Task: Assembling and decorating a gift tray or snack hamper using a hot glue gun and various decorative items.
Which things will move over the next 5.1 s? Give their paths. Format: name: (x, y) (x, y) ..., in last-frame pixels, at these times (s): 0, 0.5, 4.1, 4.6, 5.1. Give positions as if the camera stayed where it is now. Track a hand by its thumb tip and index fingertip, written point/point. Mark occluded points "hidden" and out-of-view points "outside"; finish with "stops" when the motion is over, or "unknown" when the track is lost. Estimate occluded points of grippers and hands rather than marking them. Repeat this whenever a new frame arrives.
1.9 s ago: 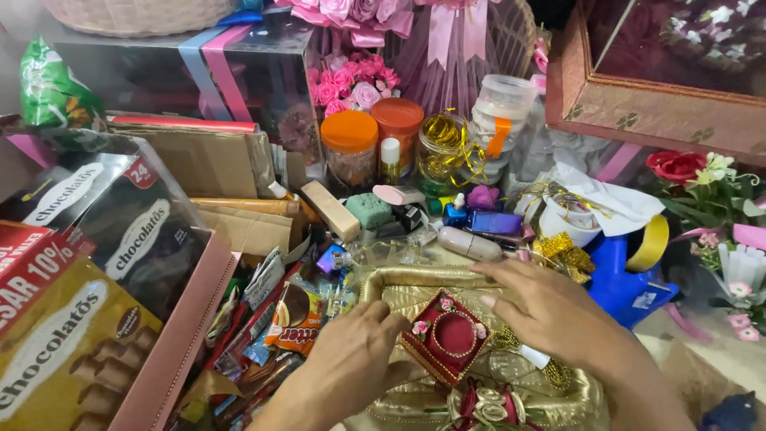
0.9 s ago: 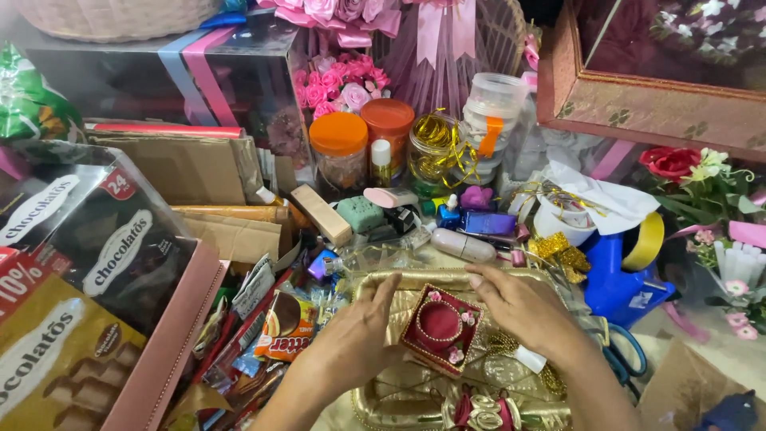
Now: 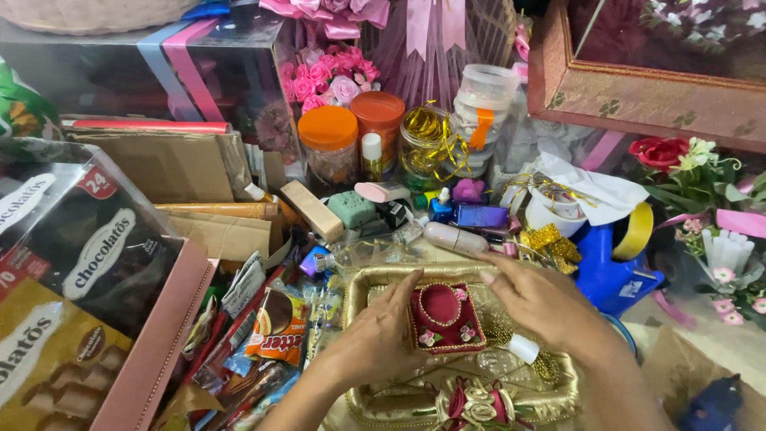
red velvet ring holder: (445, 317) (448, 318) (471, 325) stops
gold bead chain on white spool: (518, 346) (524, 332) (521, 241) stops
left hand: (434, 366)/(416, 270) (428, 364)/(420, 270) (465, 331)/(454, 327) (462, 337)/(460, 315) (450, 326)/(456, 336)
right hand: (485, 279)/(480, 258) (524, 345)/(529, 324) unknown

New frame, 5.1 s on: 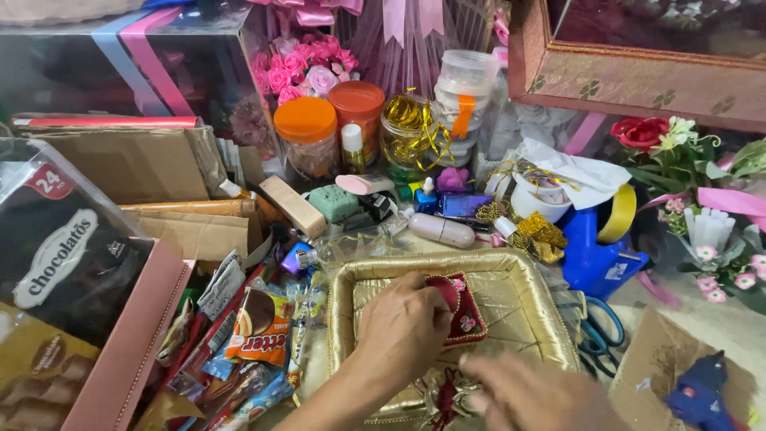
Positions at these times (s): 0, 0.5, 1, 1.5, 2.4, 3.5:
left hand: (430, 313)/(436, 323) (451, 316)/(445, 301) (447, 314)/(443, 303) (433, 318)/(435, 307) (437, 320)/(422, 266) (439, 321)/(429, 270)
right hand: (491, 427)/(475, 387) (478, 294)/(466, 285) (467, 296)/(465, 295) (455, 320)/(452, 313) (462, 303)/(457, 280) (454, 317)/(434, 278)

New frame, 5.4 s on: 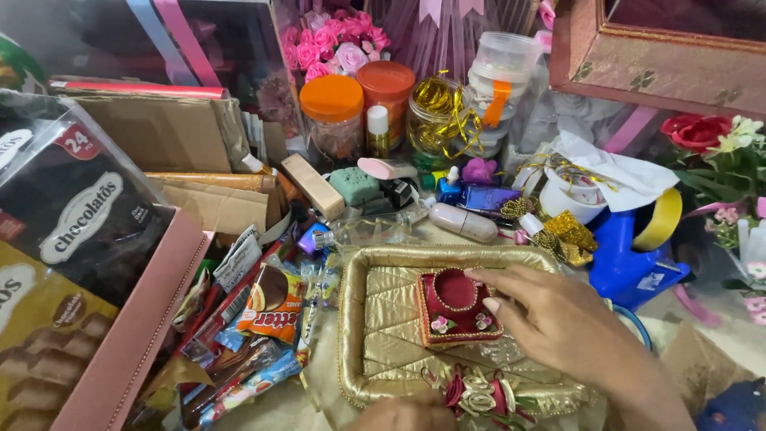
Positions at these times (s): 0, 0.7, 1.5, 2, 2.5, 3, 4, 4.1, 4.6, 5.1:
small gold ring: hidden (466, 287) (490, 274) (487, 277) (489, 275) (491, 273) (483, 275) (477, 278) (451, 296) (463, 293)
right hand: (493, 306)/(470, 275) (465, 292)/(465, 297) (492, 271)/(487, 270) (490, 272)/(484, 273) (493, 271)/(483, 269) (496, 272)/(486, 268) (486, 274)/(479, 269) (480, 276)/(473, 275) (451, 293)/(450, 291) (491, 289)/(474, 288)

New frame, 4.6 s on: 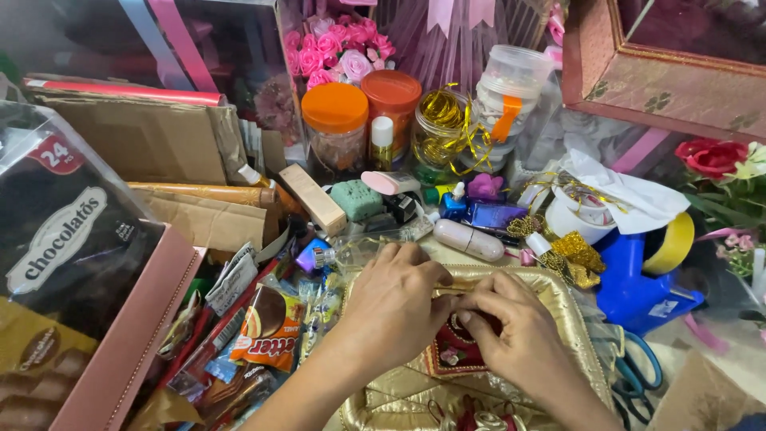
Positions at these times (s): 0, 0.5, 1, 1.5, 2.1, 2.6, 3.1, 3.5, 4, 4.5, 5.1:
small gold ring: (458, 320) (472, 317) (471, 315) (474, 312) (471, 313) hidden hidden hidden hidden hidden hidden
left hand: (450, 299)/(440, 279) (452, 303)/(449, 293) (455, 308)/(443, 311) (446, 300)/(446, 297) (454, 315)/(455, 315) (464, 317)/(453, 312) (460, 313)/(449, 312) (466, 315)/(444, 311) (466, 314)/(449, 306) (463, 307)/(438, 313) (461, 316)/(455, 317)
right hand: (459, 317)/(457, 313) (501, 313)/(483, 312) (508, 332)/(475, 327) (506, 322)/(483, 318) (503, 315)/(475, 315) (497, 319)/(479, 315) (486, 316)/(475, 305) (544, 296)/(524, 283) (572, 301)/(546, 283) (619, 291)/(591, 270) (542, 298)/(524, 285)

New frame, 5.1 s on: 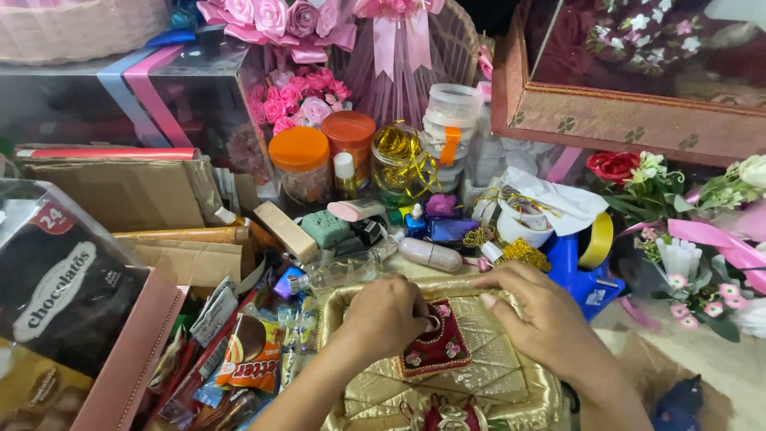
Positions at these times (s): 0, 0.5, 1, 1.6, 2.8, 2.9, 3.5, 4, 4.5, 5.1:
small gold ring: (430, 323) (447, 346) (456, 389) (443, 372) (450, 382) (442, 373) (414, 331) (416, 329) (419, 329) (417, 309)
small gold ring: hidden hidden (461, 388) (452, 374) (458, 385) (451, 376) (423, 334) (424, 333) (428, 332) (426, 313)
gold twist tie: hidden hidden hidden hidden hidden hidden hidden (503, 188) (498, 177) (495, 206)
left hand: (424, 323)/(419, 324) (434, 344)/(434, 341) (458, 394)/(448, 397) (449, 379)/(451, 370) (454, 386)/(452, 380) (448, 379)/(447, 375) (415, 335)/(416, 332) (416, 333)/(417, 329) (419, 333)/(420, 327) (421, 312)/(422, 312)
right hand: (485, 298)/(472, 289) (481, 297)/(475, 277) (469, 391)/(466, 400) (459, 378)/(448, 390) (472, 386)/(460, 385) (481, 382)/(466, 372) (510, 226)/(505, 227) (514, 188)/(509, 181) (516, 186)/(518, 191) (508, 223)/(495, 223)

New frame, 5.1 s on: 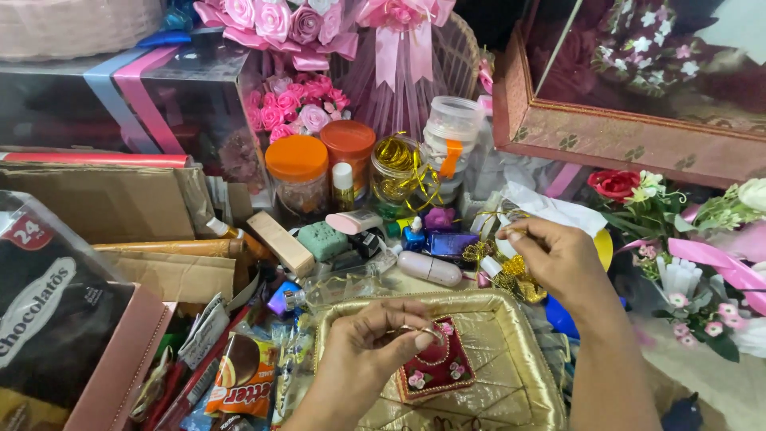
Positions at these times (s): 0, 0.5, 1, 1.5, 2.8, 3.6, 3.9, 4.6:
small gold ring: (425, 332) (445, 359) (435, 393) (440, 404) (435, 363) (438, 344) (440, 346) (438, 337)
small gold ring: (434, 336) (453, 366) (440, 398) (444, 410) (443, 371) (446, 351) (448, 351) (442, 341)
gold twist tie: (500, 224) (476, 298) (431, 342) (474, 323) (488, 363) (452, 345) (451, 351) (444, 331)
left hand: (430, 335)/(430, 334) (448, 364)/(451, 354) (433, 386)/(437, 383) (435, 403)/(445, 397) (436, 370)/(443, 365) (439, 352)/(427, 327) (444, 350)/(430, 341) (430, 336)/(439, 327)
right hand: (513, 241)/(500, 241) (490, 306)/(471, 291) (446, 341)/(420, 320) (499, 291)/(479, 274) (497, 294)/(479, 295) (454, 339)/(455, 361) (454, 344)/(458, 362) (451, 336)/(452, 352)

